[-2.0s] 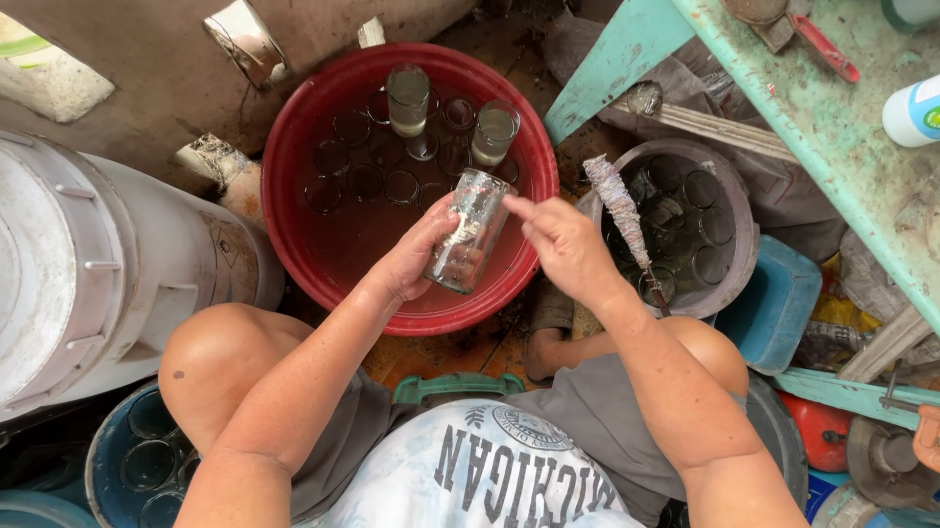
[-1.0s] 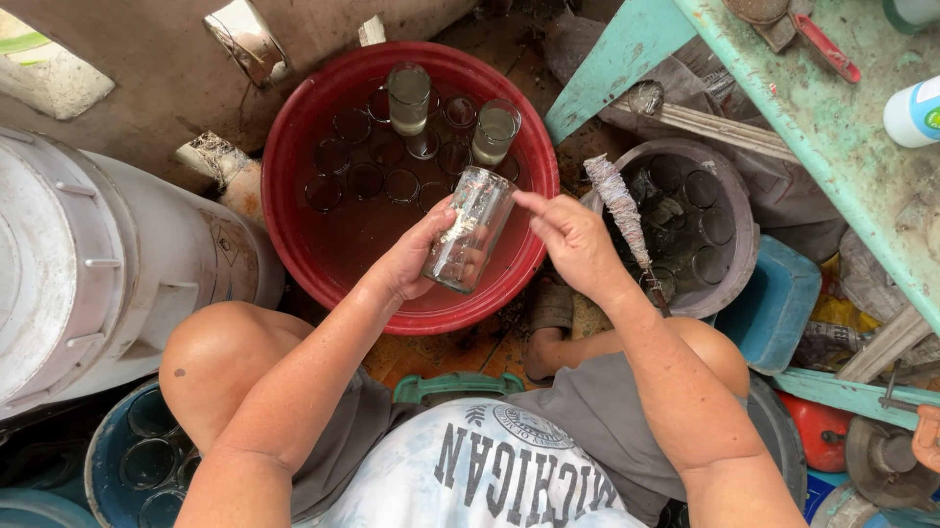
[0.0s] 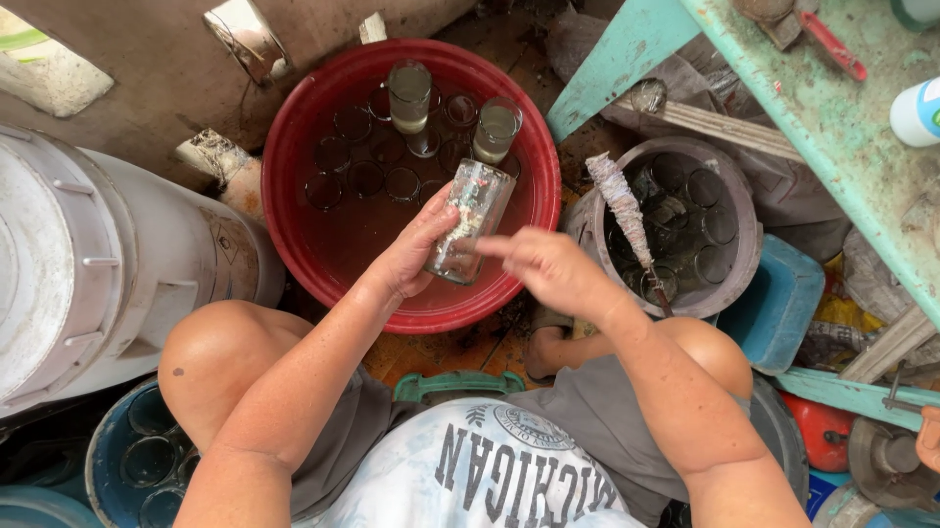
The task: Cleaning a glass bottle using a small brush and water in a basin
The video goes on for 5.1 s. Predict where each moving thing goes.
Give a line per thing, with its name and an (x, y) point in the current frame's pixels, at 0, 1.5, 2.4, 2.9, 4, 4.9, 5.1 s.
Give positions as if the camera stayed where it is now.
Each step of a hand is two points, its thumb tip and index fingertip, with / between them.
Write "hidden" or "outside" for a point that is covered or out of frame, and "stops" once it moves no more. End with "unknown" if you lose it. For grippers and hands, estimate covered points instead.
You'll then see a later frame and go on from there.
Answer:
right hand: (506, 258)/(480, 255) (534, 223)/(512, 196) (513, 245)/(489, 238) (529, 221)/(504, 203) (514, 243)/(491, 226) (514, 237)/(503, 242) (521, 229)/(508, 233)

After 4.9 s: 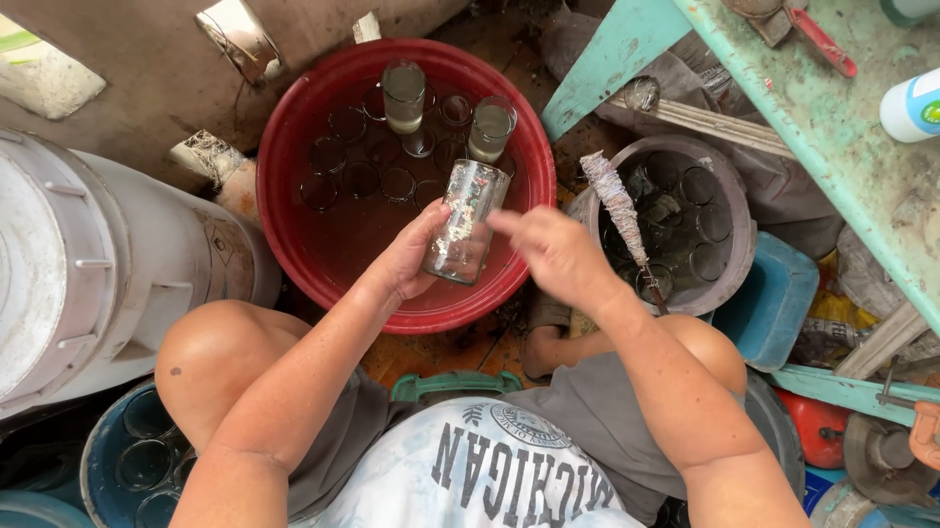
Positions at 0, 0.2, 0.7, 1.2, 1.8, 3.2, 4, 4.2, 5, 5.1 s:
right hand: (511, 236)/(500, 242) (518, 229)/(505, 232) (497, 260)/(466, 254) (528, 215)/(510, 195) (519, 228)/(496, 208) (498, 263)/(467, 257) (527, 217)/(504, 196) (535, 216)/(517, 192) (544, 200)/(529, 181) (542, 205)/(528, 179)

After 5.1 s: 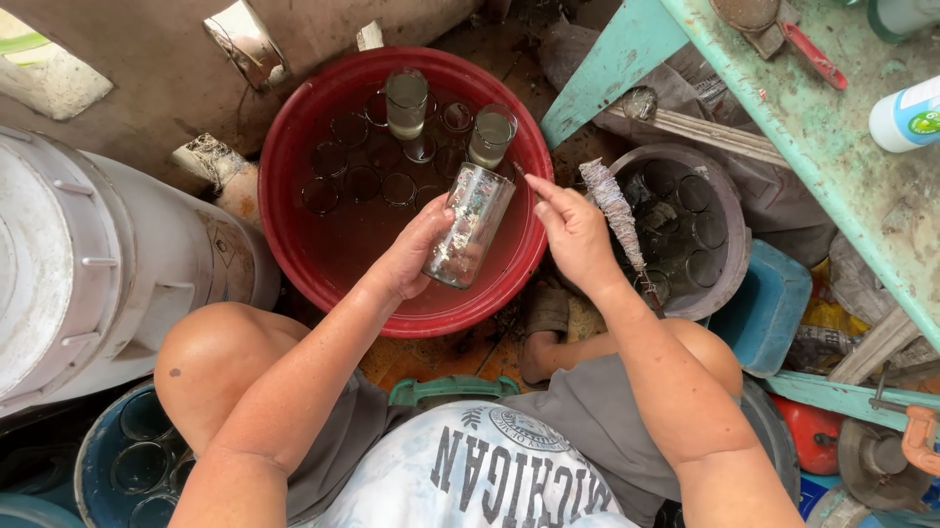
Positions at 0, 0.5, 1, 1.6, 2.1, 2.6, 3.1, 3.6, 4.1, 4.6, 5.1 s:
small red-handled knife: (521, 172) (545, 214) (538, 238) hidden hidden hidden hidden hidden hidden hidden hidden
right hand: (541, 209)/(528, 184) (549, 200)/(540, 171) (534, 214)/(519, 201) (506, 244)/(490, 230) (516, 235)/(493, 219) (510, 241)/(486, 225) (520, 230)/(503, 210) (491, 264)/(469, 252) (512, 239)/(489, 224) (509, 236)/(485, 226) (503, 244)/(481, 230)

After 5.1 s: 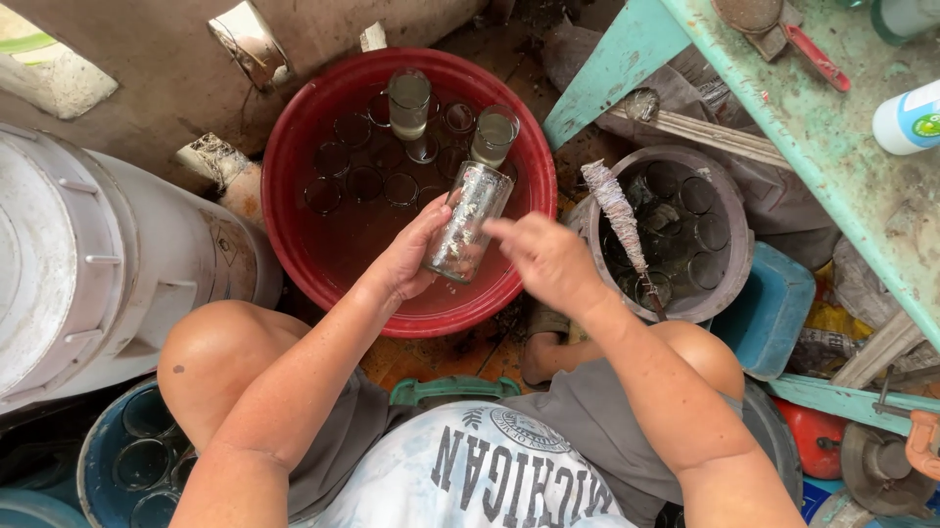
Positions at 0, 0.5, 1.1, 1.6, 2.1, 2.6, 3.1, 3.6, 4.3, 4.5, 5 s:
right hand: (505, 245)/(484, 230) (502, 245)/(483, 235) (494, 265)/(476, 256) (527, 222)/(513, 202) (517, 234)/(498, 215) (501, 254)/(474, 240) (509, 242)/(486, 228) (489, 269)/(471, 257) (511, 242)/(491, 224) (512, 240)/(494, 223) (524, 226)/(509, 203)

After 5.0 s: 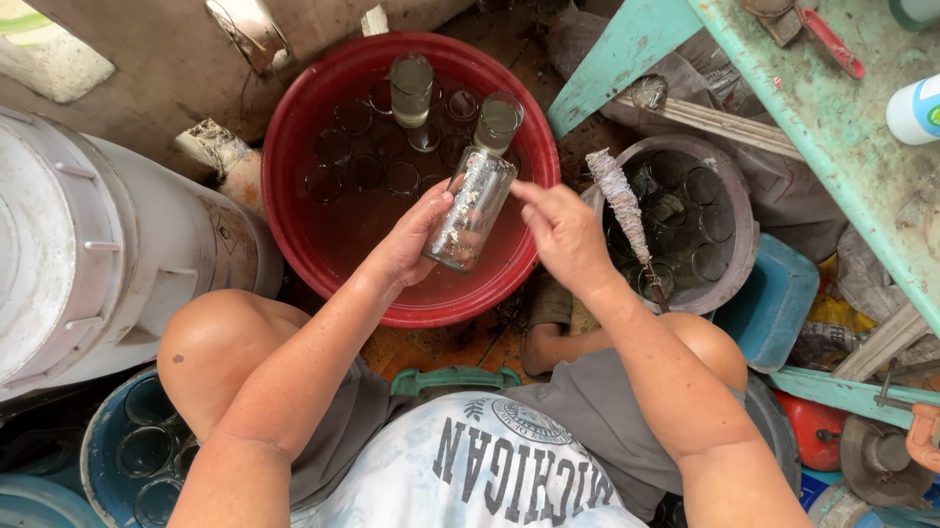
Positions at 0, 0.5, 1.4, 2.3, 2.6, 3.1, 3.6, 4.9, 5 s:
small red-handled knife: hidden hidden hidden (489, 202) (488, 202) (497, 187) (506, 172) hidden hidden
right hand: (526, 215)/(511, 191) (490, 259)/(470, 248) (522, 220)/(500, 200) (518, 223)/(497, 206) (519, 225)/(499, 210) (491, 257)/(467, 246) (529, 201)/(512, 180) (520, 221)/(495, 203) (515, 230)/(491, 213)

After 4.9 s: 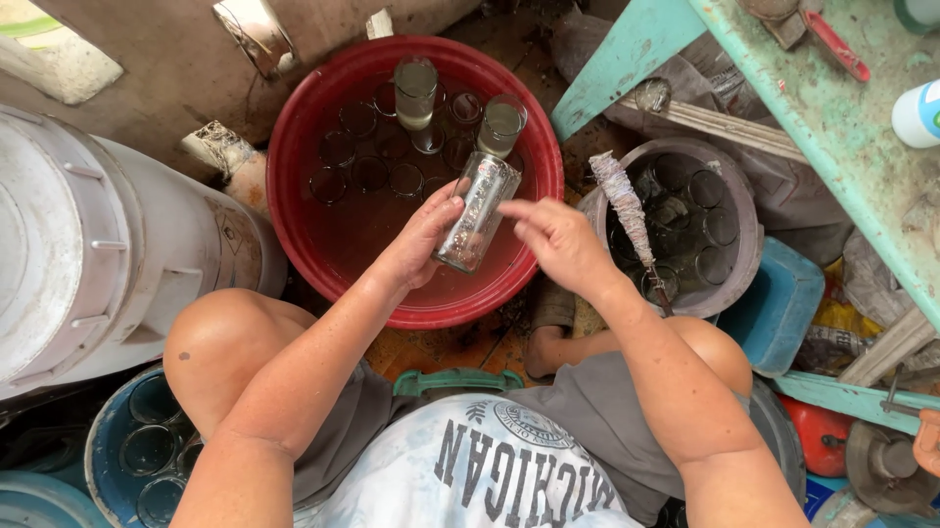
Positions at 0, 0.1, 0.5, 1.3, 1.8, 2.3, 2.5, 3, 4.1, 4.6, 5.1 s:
left hand: (459, 200)/(465, 181) (460, 199)/(465, 178) (457, 197)/(463, 178) (459, 201)/(459, 180) (467, 201)/(476, 190) (468, 202)/(478, 191) (469, 205)/(480, 194) (460, 200)/(468, 190) stops
right hand: (524, 223)/(499, 205) (518, 232)/(495, 215) (518, 227)/(496, 210) (513, 237)/(490, 224) (524, 219)/(502, 201) (520, 227)/(499, 209) (533, 206)/(519, 185) (506, 244)/(478, 230) (502, 256)/(475, 247) (535, 203)/(519, 185) (513, 236)/(488, 227)

